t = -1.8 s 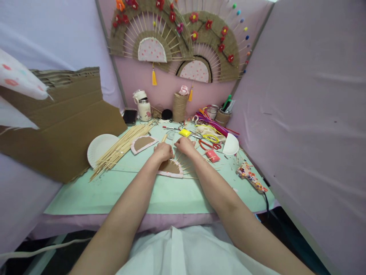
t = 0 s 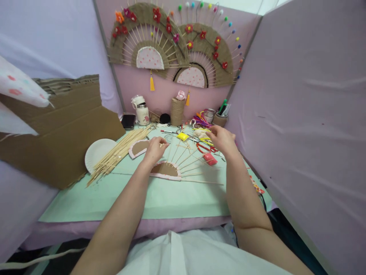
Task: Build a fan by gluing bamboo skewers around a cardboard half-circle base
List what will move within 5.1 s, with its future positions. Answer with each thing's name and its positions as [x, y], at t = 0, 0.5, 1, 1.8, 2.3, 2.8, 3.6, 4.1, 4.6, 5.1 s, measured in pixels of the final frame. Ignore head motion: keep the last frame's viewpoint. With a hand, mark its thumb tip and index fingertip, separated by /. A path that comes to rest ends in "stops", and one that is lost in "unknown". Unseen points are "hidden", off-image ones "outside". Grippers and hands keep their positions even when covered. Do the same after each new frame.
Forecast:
short bamboo stick offcut: hidden hidden hidden hidden [218, 161] [236, 170] [179, 173] [179, 173] [180, 175] [177, 172]
left hand: [167, 143]/[166, 144] [170, 177]/[172, 178] [170, 179]/[172, 178] [170, 179]/[172, 178] [170, 179]/[172, 179] [169, 179]/[173, 177] [168, 174]/[176, 167] stops
right hand: [207, 132]/[207, 130] [211, 161]/[214, 157] [214, 157]/[220, 154] [217, 164]/[217, 165] [221, 164]/[218, 166] [238, 170]/[236, 175] [188, 178]/[187, 180] [187, 178]/[186, 180] [185, 178]/[185, 179] [180, 179]/[179, 178]

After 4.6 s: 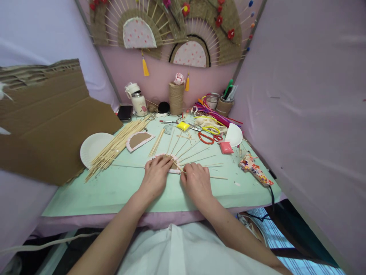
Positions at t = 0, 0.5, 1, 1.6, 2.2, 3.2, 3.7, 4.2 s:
left hand: [167, 167]/[174, 161] [167, 167]/[175, 161] [167, 168]/[176, 161] [167, 167]/[175, 162] [167, 168]/[175, 163] [167, 168]/[175, 162] [165, 169]/[173, 161] [163, 174]/[171, 170]

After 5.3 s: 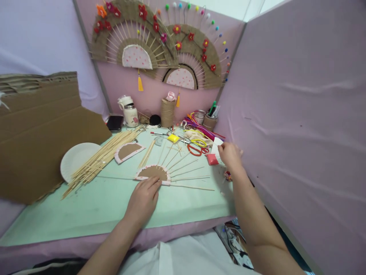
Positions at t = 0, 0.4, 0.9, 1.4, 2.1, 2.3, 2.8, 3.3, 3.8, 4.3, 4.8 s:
short bamboo stick offcut: [220, 147] [234, 161] [220, 166] hidden hidden hidden hidden hidden hidden hidden hidden
right hand: [221, 146]/[220, 149] [236, 161]/[234, 164] [222, 165]/[224, 169] [212, 174]/[211, 175] [190, 189]/[189, 179] [188, 186]/[188, 178] [182, 179]/[183, 171] [177, 174]/[180, 168] [172, 170]/[175, 165] [166, 166]/[169, 161] [159, 174]/[159, 174]

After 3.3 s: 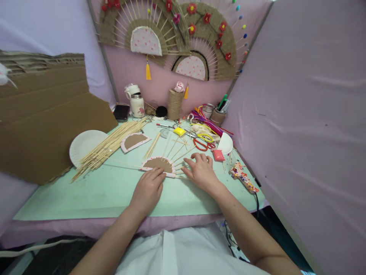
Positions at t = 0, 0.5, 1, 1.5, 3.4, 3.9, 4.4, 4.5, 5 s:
small bunch of cut bamboo skewers: [153, 144] [153, 144] [153, 144] [153, 144] [153, 144] [152, 141] [151, 137] [148, 120] [132, 139]
right hand: [183, 167]/[185, 161] [177, 163]/[180, 158] [171, 158]/[174, 154] [164, 165]/[163, 166] [154, 184]/[154, 186] [154, 184]/[153, 186] [154, 185]/[154, 186] [156, 184]/[155, 186] [170, 166]/[167, 165]

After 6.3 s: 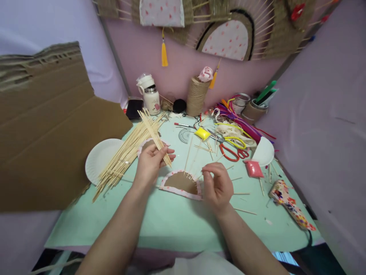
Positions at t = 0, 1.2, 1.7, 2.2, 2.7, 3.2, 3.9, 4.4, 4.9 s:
cardboard half-circle fan base with skewer ribs: [182, 183] [182, 183] [182, 183] [182, 183] [182, 183] [182, 183] [186, 186] [194, 194] [198, 197]
small bunch of cut bamboo skewers: [156, 140] [175, 145] [179, 145] [183, 148] stops
single cut bamboo skewer: [202, 173] [220, 167] [224, 170] [220, 169] [193, 180] [221, 181] [243, 177] [248, 181] [202, 198]
left hand: [171, 145]/[167, 146] [178, 149]/[180, 152] [183, 148]/[180, 152] [180, 142]/[183, 147] [194, 167]/[201, 164] [161, 192]/[163, 178] [169, 191]/[174, 178] [176, 201]/[182, 189] [182, 205]/[188, 194]
right hand: [207, 174]/[202, 172] [227, 174]/[222, 174] [227, 178]/[223, 179] [222, 178]/[218, 180] [193, 182]/[189, 180] [223, 183]/[221, 184] [247, 183]/[244, 183] [252, 185]/[249, 186] [209, 204]/[207, 206]

